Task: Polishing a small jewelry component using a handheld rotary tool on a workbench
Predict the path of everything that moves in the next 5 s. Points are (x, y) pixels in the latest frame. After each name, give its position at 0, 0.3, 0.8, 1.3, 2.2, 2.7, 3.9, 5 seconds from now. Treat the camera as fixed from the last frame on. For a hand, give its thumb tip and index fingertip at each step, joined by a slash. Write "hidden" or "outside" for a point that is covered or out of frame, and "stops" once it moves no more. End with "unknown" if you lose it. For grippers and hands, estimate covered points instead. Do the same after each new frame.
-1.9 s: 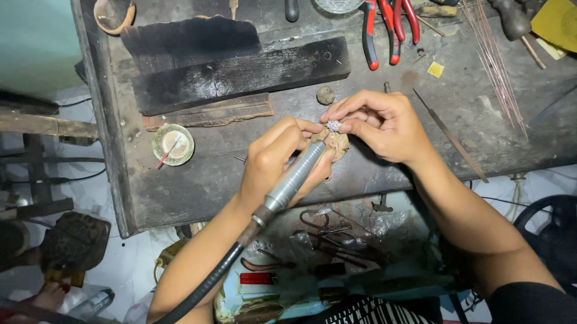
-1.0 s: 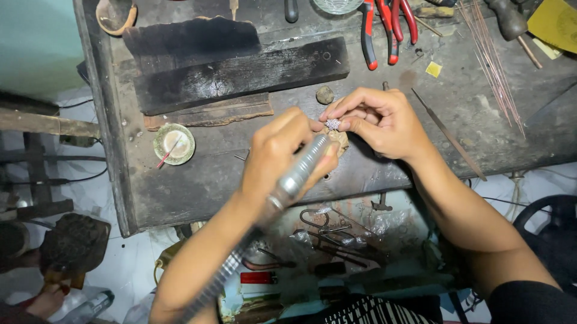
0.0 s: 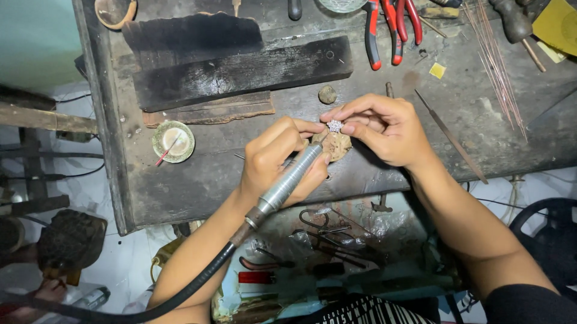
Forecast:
silver rotary tool handpiece with flexible shaft: (290, 178) (289, 177) (291, 177) (306, 176) (300, 183) (291, 179) (294, 179) (300, 179)
right hand: (337, 125)/(334, 116) (337, 126)/(336, 118) (339, 128)/(340, 123) (340, 128)/(340, 123) (340, 126)/(340, 122) (337, 122)/(335, 115) (337, 125)/(338, 121) (338, 123)/(342, 126)

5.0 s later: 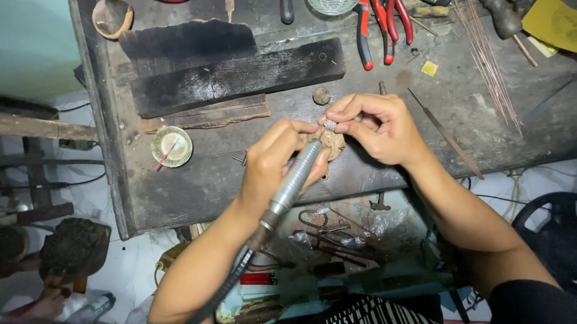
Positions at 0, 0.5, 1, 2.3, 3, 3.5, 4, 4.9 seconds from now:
silver rotary tool handpiece with flexible shaft: (295, 180) (308, 183) (315, 184) (114, 313) (290, 235) stops
small star-shaped jeweled ring: (330, 124) (330, 125) (330, 124) (354, 130) (346, 137) (348, 127) (350, 123) (342, 128)
left hand: (327, 153)/(303, 155) (327, 152)/(309, 162) (337, 155)/(315, 160) (126, 294)/(126, 289) (308, 228)/(313, 238) (228, 202)/(266, 255) outside outside/(512, 320)
right hand: (331, 124)/(335, 126) (329, 124)/(334, 125) (331, 124)/(335, 125) (359, 139)/(357, 123) (346, 144)/(348, 130) (347, 135)/(348, 117) (351, 132)/(355, 117) (345, 133)/(346, 122)

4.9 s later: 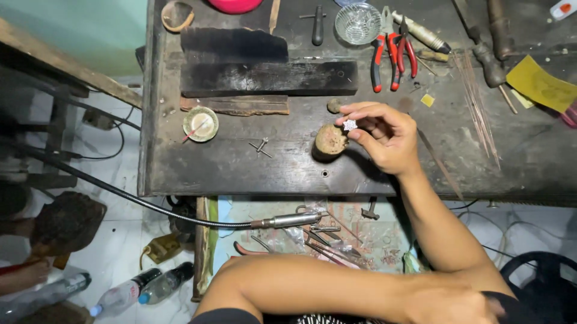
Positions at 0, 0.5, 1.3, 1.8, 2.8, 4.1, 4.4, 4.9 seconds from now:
small star-shaped jeweled ring: (350, 125) (353, 126) (355, 120) (351, 121) (352, 121) (352, 122) (354, 120) (350, 153)
left hand: outside outside (280, 142)/(321, 188) (219, 240)/(305, 298) (286, 234)/(327, 274) (324, 240)/(338, 265) (330, 205)/(351, 242) (336, 168)/(326, 150)
right hand: (351, 131)/(354, 121) (351, 130)/(355, 120) (356, 127)/(361, 114) (351, 127)/(358, 111) (351, 128)/(359, 111) (350, 130)/(358, 110) (354, 130)/(361, 107) (345, 163)/(349, 143)

